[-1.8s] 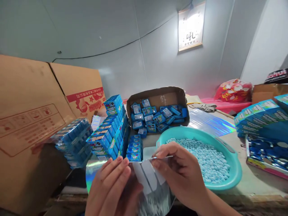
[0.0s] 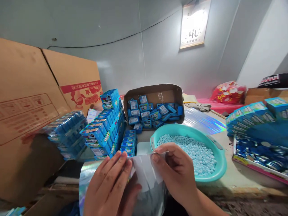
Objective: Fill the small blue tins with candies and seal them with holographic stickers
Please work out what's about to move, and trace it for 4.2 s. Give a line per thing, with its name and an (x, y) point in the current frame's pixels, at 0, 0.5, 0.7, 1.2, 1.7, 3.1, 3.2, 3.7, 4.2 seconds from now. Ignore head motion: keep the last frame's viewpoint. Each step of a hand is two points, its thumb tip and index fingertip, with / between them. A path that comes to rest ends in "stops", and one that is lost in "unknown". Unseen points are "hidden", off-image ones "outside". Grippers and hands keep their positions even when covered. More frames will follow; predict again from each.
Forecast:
holographic sticker sheet: (126, 183) (142, 164) (171, 157) (177, 156) stops
small display tray of blue tins: (129, 143) (129, 143) (129, 143) (129, 143) (129, 143) (130, 146) (129, 147) (126, 154) (126, 154)
holographic sticker strip: hidden (138, 187) (121, 164) (129, 172) (131, 188) (146, 160) (147, 164) (129, 165) (125, 167)
left hand: (129, 178)/(132, 163) (115, 179)/(117, 181) (105, 168)/(105, 168) (118, 182)/(117, 177) (129, 194)/(120, 173) (133, 164)/(123, 160) (134, 165)/(124, 160) (123, 180)/(118, 175) (120, 167)/(122, 172)
right hand: (153, 154)/(156, 154) (180, 137)/(182, 137) (193, 137)/(196, 135) (140, 177)/(139, 161) (139, 183)/(134, 189) (155, 158)/(153, 161) (154, 161)/(152, 164) (134, 160)/(134, 169) (127, 161)/(126, 167)

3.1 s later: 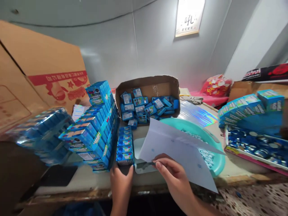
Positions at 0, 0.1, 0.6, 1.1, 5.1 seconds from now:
small display tray of blue tins: (125, 146) (124, 146) (125, 155) stops
holographic sticker strip: (146, 165) (147, 169) (126, 172) (122, 171) (127, 167)
left hand: (129, 164)/(117, 161) (130, 165)/(118, 161) (118, 187)/(113, 180) (115, 173)/(117, 177) unknown
right hand: (156, 162)/(153, 165) (155, 165)/(153, 168) (132, 166)/(132, 176) (122, 165)/(122, 172) outside

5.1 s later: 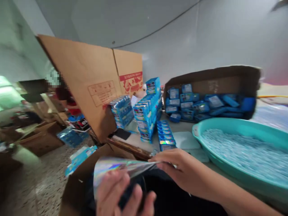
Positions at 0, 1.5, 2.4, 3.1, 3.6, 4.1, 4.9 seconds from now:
holographic sticker sheet: (124, 171) (172, 174) (174, 171) (171, 166) (169, 166) (163, 154) (240, 131)
right hand: (160, 165)/(154, 170) (179, 154)/(178, 158) (181, 149)/(179, 153) (179, 150)/(177, 152) (178, 149)/(176, 152) (178, 141)/(177, 144) (262, 123)/(261, 112)

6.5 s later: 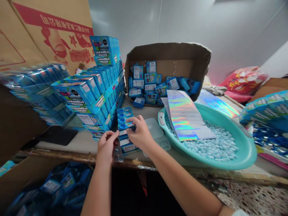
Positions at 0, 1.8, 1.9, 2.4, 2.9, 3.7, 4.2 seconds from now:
holographic sticker sheet: (185, 117) (118, 166) (116, 168) (118, 179) (122, 182) (110, 180) (104, 186)
left hand: (120, 130)/(115, 135) (120, 184)/(131, 163) (118, 182)/(127, 164) (119, 171)/(131, 156) (129, 175)/(135, 169) (112, 174)/(127, 160) (120, 172)/(126, 157)
right hand: (131, 129)/(126, 123) (140, 164)/(138, 159) (138, 165)/(139, 162) (139, 161)/(141, 164) (141, 165)/(141, 171) (139, 165)/(143, 169) (137, 167)/(141, 169)

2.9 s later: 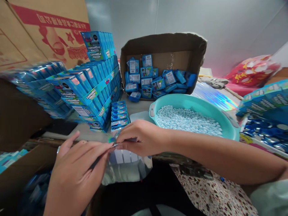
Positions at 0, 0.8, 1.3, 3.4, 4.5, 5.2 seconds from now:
holographic sticker sheet: (108, 162) (98, 160) (91, 164) (144, 64) (171, 104) (171, 104)
left hand: (107, 153)/(113, 148) (98, 155)/(108, 142) (104, 153)/(106, 139) unknown
right hand: (118, 146)/(120, 151) (116, 145)/(121, 150) (115, 147)/(120, 150) (173, 62)/(173, 68) (130, 105)/(128, 103) (115, 112)/(112, 108)

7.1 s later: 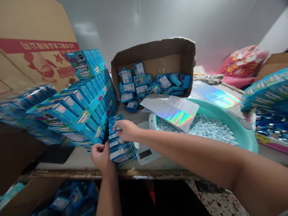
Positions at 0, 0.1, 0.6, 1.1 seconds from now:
left hand: (108, 140)/(104, 146) (108, 141)/(103, 147) (102, 142)/(103, 148) (108, 140)/(105, 145)

